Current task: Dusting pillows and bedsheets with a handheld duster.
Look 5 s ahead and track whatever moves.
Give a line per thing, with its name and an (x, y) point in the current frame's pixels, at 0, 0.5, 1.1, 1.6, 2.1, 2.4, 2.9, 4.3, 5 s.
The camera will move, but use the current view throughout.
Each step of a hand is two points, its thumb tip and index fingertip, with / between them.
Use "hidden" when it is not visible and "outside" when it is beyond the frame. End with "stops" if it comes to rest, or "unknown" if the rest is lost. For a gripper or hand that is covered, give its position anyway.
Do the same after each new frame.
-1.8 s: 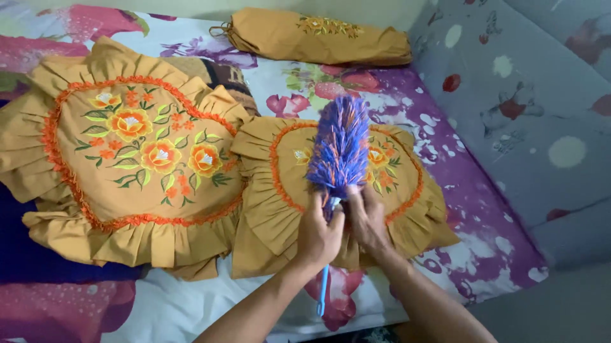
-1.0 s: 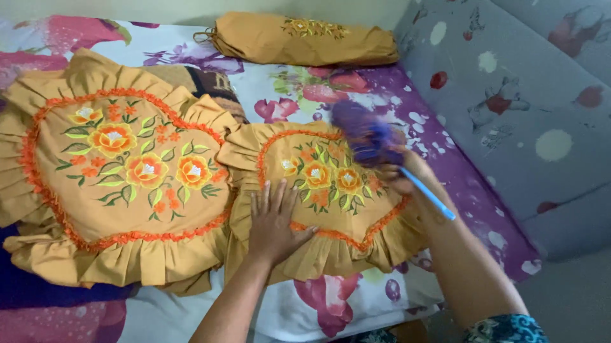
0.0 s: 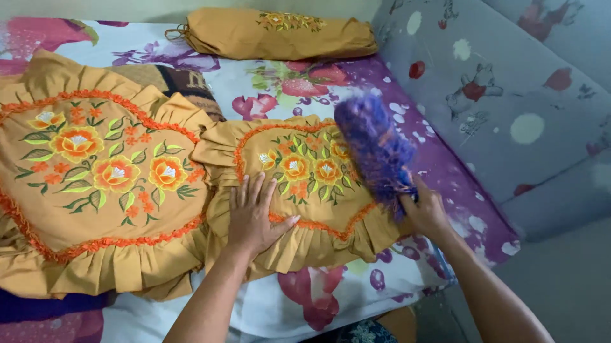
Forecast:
purple fluffy duster with blue handle: (380, 157) (401, 175) (329, 210) (368, 172) (285, 168) (278, 278) (291, 278) (323, 248) (341, 181)
left hand: (296, 219)/(272, 178) (295, 218)/(271, 177) (294, 216)/(268, 174) (283, 212)/(264, 177) (210, 222)/(204, 187) (210, 231)/(207, 192) (206, 234)/(205, 193) (209, 218)/(202, 188) (302, 223)/(280, 179)
right hand: (404, 192)/(411, 167) (421, 215)/(424, 207) (366, 244)/(368, 218) (371, 206)/(375, 199) (322, 200)/(315, 170) (330, 272)/(312, 243) (341, 280)/(326, 253) (371, 274)/(365, 240) (358, 201)/(355, 198)

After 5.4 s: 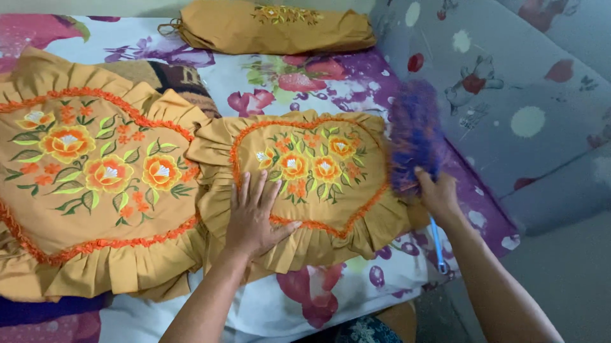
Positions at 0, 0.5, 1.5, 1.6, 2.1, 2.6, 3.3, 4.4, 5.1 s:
purple fluffy duster with blue handle: (416, 152) (392, 157) (353, 244) (378, 229) (424, 152) (376, 115) (447, 52) (342, 173) (394, 179)
smaller mustard ruffled embroidered pillow: (305, 189) (305, 189) (305, 189) (305, 189) (306, 183) (308, 194) (317, 93) (316, 201) (316, 201)
left hand: (297, 224)/(276, 180) (297, 224)/(276, 180) (294, 224)/(273, 181) (294, 226)/(272, 182) (248, 172)/(212, 157) (244, 132)/(221, 136) (237, 57)/(218, 40) (302, 209)/(271, 169) (302, 200)/(266, 163)
right hand: (420, 168)/(420, 178) (407, 179)/(418, 181) (398, 283)/(405, 258) (408, 271)/(412, 252) (416, 175)/(423, 175) (376, 133)/(374, 136) (428, 64)/(422, 60) (361, 183)/(358, 184) (404, 198)/(406, 190)

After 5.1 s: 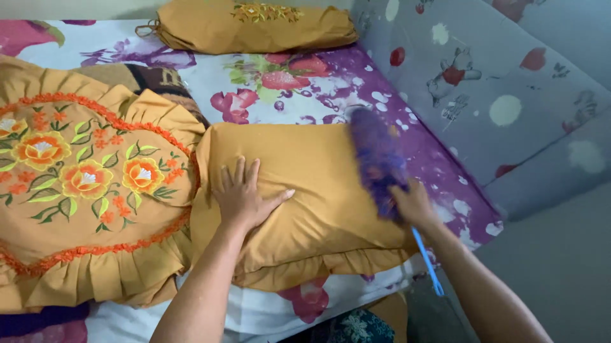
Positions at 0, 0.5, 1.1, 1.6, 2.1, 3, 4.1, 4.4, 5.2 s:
purple fluffy duster with blue handle: (382, 171) (271, 174) (245, 181) (265, 165) (258, 142) (326, 170) (210, 177) (227, 163) (293, 190)
left hand: (290, 195)/(253, 160) (277, 204)/(242, 170) (258, 194)/(238, 173) (269, 193)/(268, 192) (254, 178)/(251, 178) (312, 201)/(308, 205) (213, 209)/(213, 216) (229, 214)/(223, 216) (270, 221)/(271, 217)
right hand: (392, 190)/(395, 182) (281, 188)/(283, 183) (270, 196)/(264, 183) (297, 178)/(300, 169) (355, 169)/(374, 153) stops

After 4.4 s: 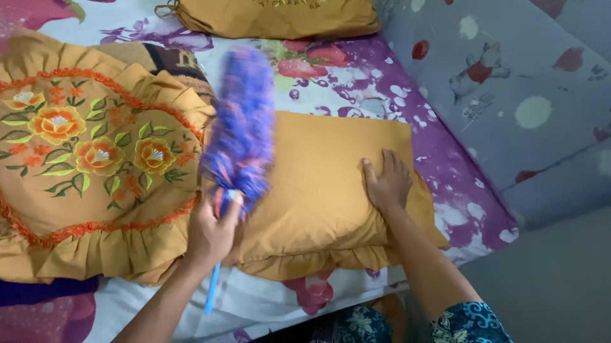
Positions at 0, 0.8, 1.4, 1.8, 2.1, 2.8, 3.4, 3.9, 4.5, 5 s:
purple fluffy duster with blue handle: (239, 148) (302, 180) (292, 141) (270, 142) (243, 145) (216, 195) (208, 195) (302, 174) (398, 206) (390, 225)
left hand: (238, 200)/(231, 201) (279, 209)/(280, 205) (288, 162)/(281, 165) (260, 159)/(254, 158) (240, 185)/(233, 185) (200, 238)/(197, 247) (199, 236)/(196, 242) (294, 244)/(288, 219) (245, 231)/(220, 202) (303, 204)/(282, 168)
right hand: (366, 163)/(387, 151) (365, 163)/(386, 150) (365, 162)/(386, 149) (366, 162)/(388, 150) (365, 163)/(386, 150) (364, 164)/(386, 151) (367, 165)/(388, 153) (284, 213)/(290, 187) (426, 213)/(426, 201) (410, 232)/(413, 216)

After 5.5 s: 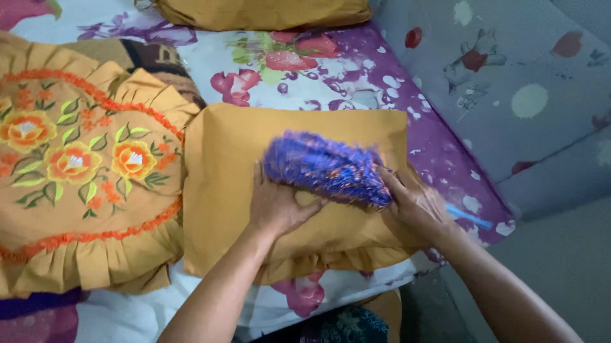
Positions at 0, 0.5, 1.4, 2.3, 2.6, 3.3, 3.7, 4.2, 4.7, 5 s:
purple fluffy duster with blue handle: (339, 173) (389, 108) (436, 168) (443, 174) stops
left hand: (328, 203)/(308, 162) (323, 201)/(300, 160) (322, 198)/(298, 155) (317, 223)/(296, 176) (315, 211)/(294, 171) (310, 148)/(288, 120) (302, 139)/(275, 117) (302, 142)/(272, 123) (293, 167)/(267, 149) (296, 166)/(275, 132)
right hand: (389, 196)/(387, 161) (420, 151)/(419, 126) (447, 199)/(455, 191) (327, 225)/(341, 183) (329, 211)/(342, 172) (321, 150)/(336, 124) (322, 130)/(343, 115) (325, 133)/(345, 122) (327, 154)/(348, 136) (319, 152)/(335, 127)

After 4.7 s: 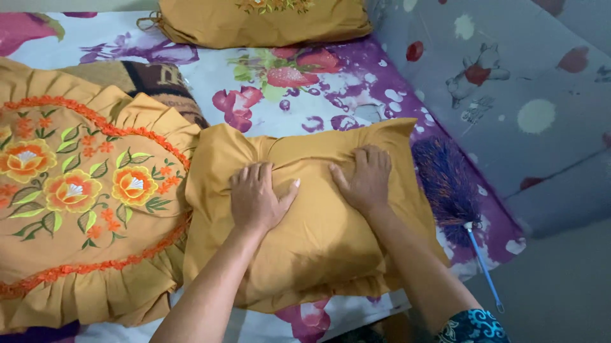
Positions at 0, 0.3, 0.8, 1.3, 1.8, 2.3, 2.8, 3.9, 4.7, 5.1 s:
purple fluffy duster with blue handle: (451, 192) (451, 192) (451, 192) (451, 192) (451, 192) (451, 192) (451, 192) (451, 192) (448, 179) (439, 141)
left hand: (297, 184)/(271, 167) (300, 183)/(279, 149) (272, 152)/(250, 131) (266, 146)/(233, 136) (300, 149)/(284, 134) (265, 138)/(240, 133) (307, 178)/(283, 144) (290, 181)/(256, 155) (288, 204)/(255, 171) (292, 203)/(261, 167)
right hand: (331, 169)/(351, 151) (323, 167)/(339, 142) (359, 138)/(371, 133) (395, 141)/(397, 150) (317, 144)/(322, 132) (370, 135)/(379, 143) (309, 181)/(319, 149) (361, 147)/(368, 144) (430, 197)/(454, 181) (430, 168)/(439, 171)

